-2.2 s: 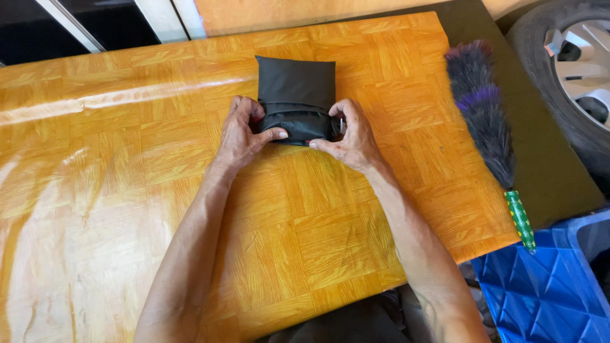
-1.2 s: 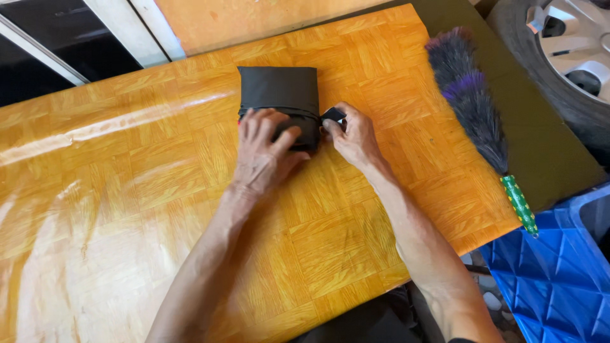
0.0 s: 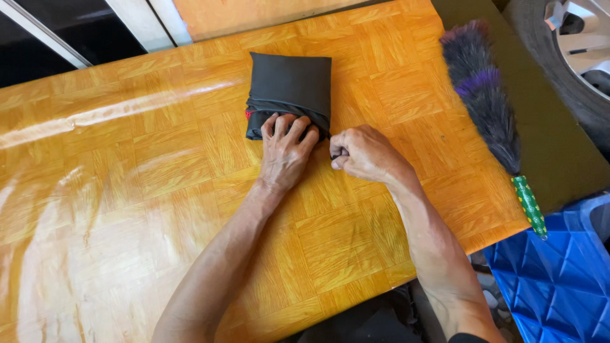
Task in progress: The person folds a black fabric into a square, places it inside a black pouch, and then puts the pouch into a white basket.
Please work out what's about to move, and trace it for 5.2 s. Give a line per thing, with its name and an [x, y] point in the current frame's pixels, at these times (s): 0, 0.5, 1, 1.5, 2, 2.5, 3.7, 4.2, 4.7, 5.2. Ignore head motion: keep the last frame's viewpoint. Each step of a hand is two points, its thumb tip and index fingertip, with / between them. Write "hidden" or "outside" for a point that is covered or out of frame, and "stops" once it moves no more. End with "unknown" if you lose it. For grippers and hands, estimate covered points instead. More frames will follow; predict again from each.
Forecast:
black pouch with red zipper: [290, 85] [302, 84] [302, 84] [303, 88] [301, 93] [303, 88] [335, 106] [326, 78] [303, 118] [302, 119]
folded black fabric: [272, 127] [295, 126] [292, 126] [300, 133] [304, 137] [306, 130] [319, 146] [322, 146] hidden hidden
left hand: [313, 133]/[313, 135] [300, 139]/[277, 113] [281, 134]/[261, 106] [283, 138]/[266, 124] [289, 133]/[267, 135] [282, 129]/[270, 127] [294, 139]/[297, 135] [307, 123]/[297, 90] [342, 152]/[345, 148] [335, 163]/[330, 143]
right hand: [339, 163]/[340, 161] [308, 142]/[326, 110] [309, 143]/[319, 114] [316, 144]/[325, 115] [322, 136]/[330, 124] [321, 128]/[329, 98] [309, 109]/[325, 80] [343, 91]/[346, 66] [325, 111]/[322, 94] [357, 160]/[355, 151]

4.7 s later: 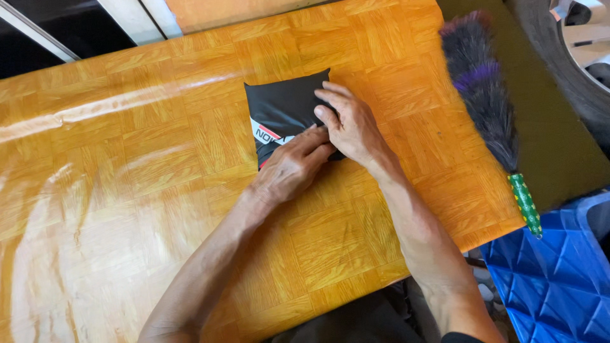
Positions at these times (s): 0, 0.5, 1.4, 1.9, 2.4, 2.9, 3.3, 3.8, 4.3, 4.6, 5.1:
black pouch with red zipper: [294, 116] [293, 117] [295, 121] [299, 124] [294, 126] [295, 126] [294, 126] [297, 129] [296, 127] [284, 124] [278, 127]
left hand: [332, 152]/[336, 147] [328, 162]/[322, 142] [317, 163]/[321, 136] [270, 170]/[269, 165] [262, 177]/[268, 178] [261, 177]/[263, 167] [260, 172]/[260, 167] [269, 179]/[272, 180] [271, 181]/[274, 177] [263, 167]/[263, 166] [276, 171]/[282, 159]
right hand: [317, 108]/[313, 91] [349, 159]/[347, 149] [333, 165]/[331, 164] [325, 168]/[327, 168] [266, 109]/[256, 93] [251, 132]/[256, 88] [257, 134]/[264, 86] [250, 156]/[253, 106] [268, 118]/[294, 78] [279, 115]/[303, 69] [293, 125]/[318, 82]

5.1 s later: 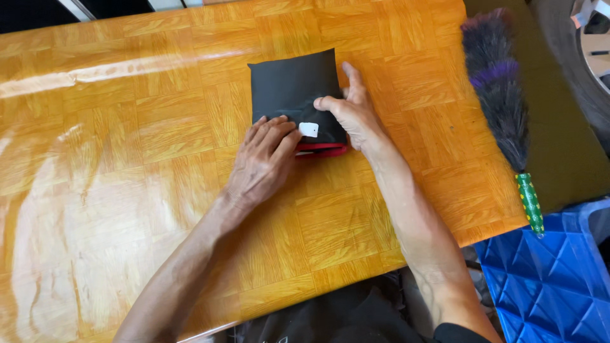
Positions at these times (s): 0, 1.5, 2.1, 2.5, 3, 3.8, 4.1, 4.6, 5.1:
black pouch with red zipper: [297, 103] [309, 117] [309, 111] [308, 123] [303, 114] stops
left hand: [292, 146]/[300, 134] [305, 161]/[308, 167] [277, 88]/[260, 83] [297, 74]/[290, 84] [289, 77]/[237, 40] [312, 104]/[307, 72] [338, 126]/[330, 121] [318, 161]/[332, 125] [331, 158]/[331, 126]
right hand: [311, 103]/[340, 63] [285, 72]/[309, 49] [338, 47]/[366, 45] [339, 60]/[339, 84] [335, 53]/[346, 36] [318, 92]/[329, 60] [352, 142]/[355, 130] [338, 150]/[340, 143] [349, 148]/[338, 143]

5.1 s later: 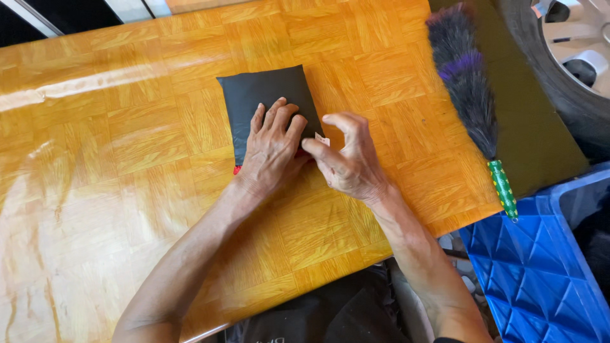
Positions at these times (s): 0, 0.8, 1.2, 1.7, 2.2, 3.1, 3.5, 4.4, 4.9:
left hand: [305, 159]/[301, 127] [307, 158]/[300, 129] [307, 155]/[305, 132] [299, 153]/[303, 133] [306, 142]/[298, 123] [270, 106]/[222, 76] [269, 86]/[257, 86] [288, 119]/[281, 86] [278, 113]/[265, 79]
right hand: [318, 147]/[305, 143] [313, 149]/[318, 153] [318, 153]/[322, 154] [314, 153]/[322, 157] [320, 99]/[309, 105] [269, 76]/[282, 58] [299, 62]/[299, 82] [280, 93]/[285, 69] [276, 94]/[284, 68]

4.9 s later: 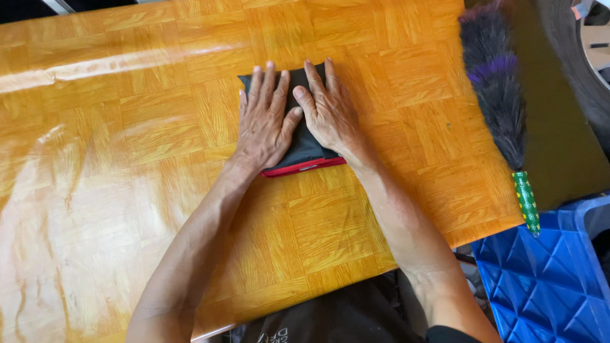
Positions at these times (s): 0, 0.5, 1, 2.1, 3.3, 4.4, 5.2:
black pouch with red zipper: [294, 120] [309, 128] [290, 111] [302, 84] [303, 90] [310, 94] [280, 145]
left hand: [299, 110]/[286, 72] [276, 90]/[247, 72] [290, 104]/[251, 59] [248, 118]/[246, 112] [274, 131]/[262, 132] [286, 143]/[281, 141] [263, 198]/[262, 195]
right hand: [298, 89]/[307, 61] [311, 90]/[325, 62] [297, 103]/[314, 73] [287, 127]/[272, 88] [296, 98]/[312, 59] [281, 161]/[294, 165] [264, 219]/[263, 220]

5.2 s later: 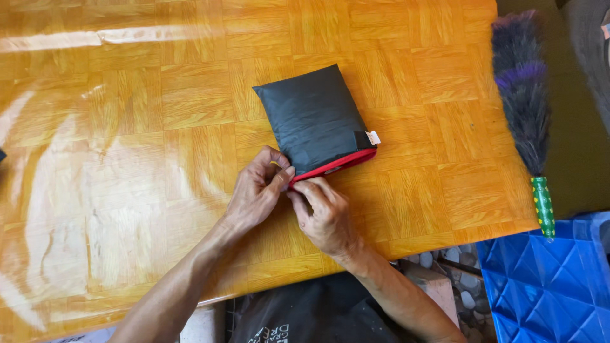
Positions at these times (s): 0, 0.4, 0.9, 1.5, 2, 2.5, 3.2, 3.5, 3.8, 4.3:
black pouch with red zipper: [314, 121] [314, 119] [314, 118] [316, 119] [318, 119] [319, 115] [320, 118] [288, 127] [289, 134] [285, 136]
left hand: [291, 171]/[290, 169] [293, 170]/[290, 168] [291, 171]/[290, 170] [291, 170]/[296, 167] [297, 174]/[306, 176] [304, 175]/[307, 180] [302, 177]/[298, 182] [311, 198]/[305, 186] [311, 172]/[319, 145] [328, 154]/[335, 130]
right hand: [291, 189]/[292, 190] [296, 184]/[292, 184] [299, 188]/[291, 186] [298, 187]/[293, 183] [311, 188]/[315, 184] [313, 186]/[312, 191] [336, 171]/[337, 177] [313, 184]/[319, 188] [318, 184]/[318, 176] [333, 152]/[336, 140]

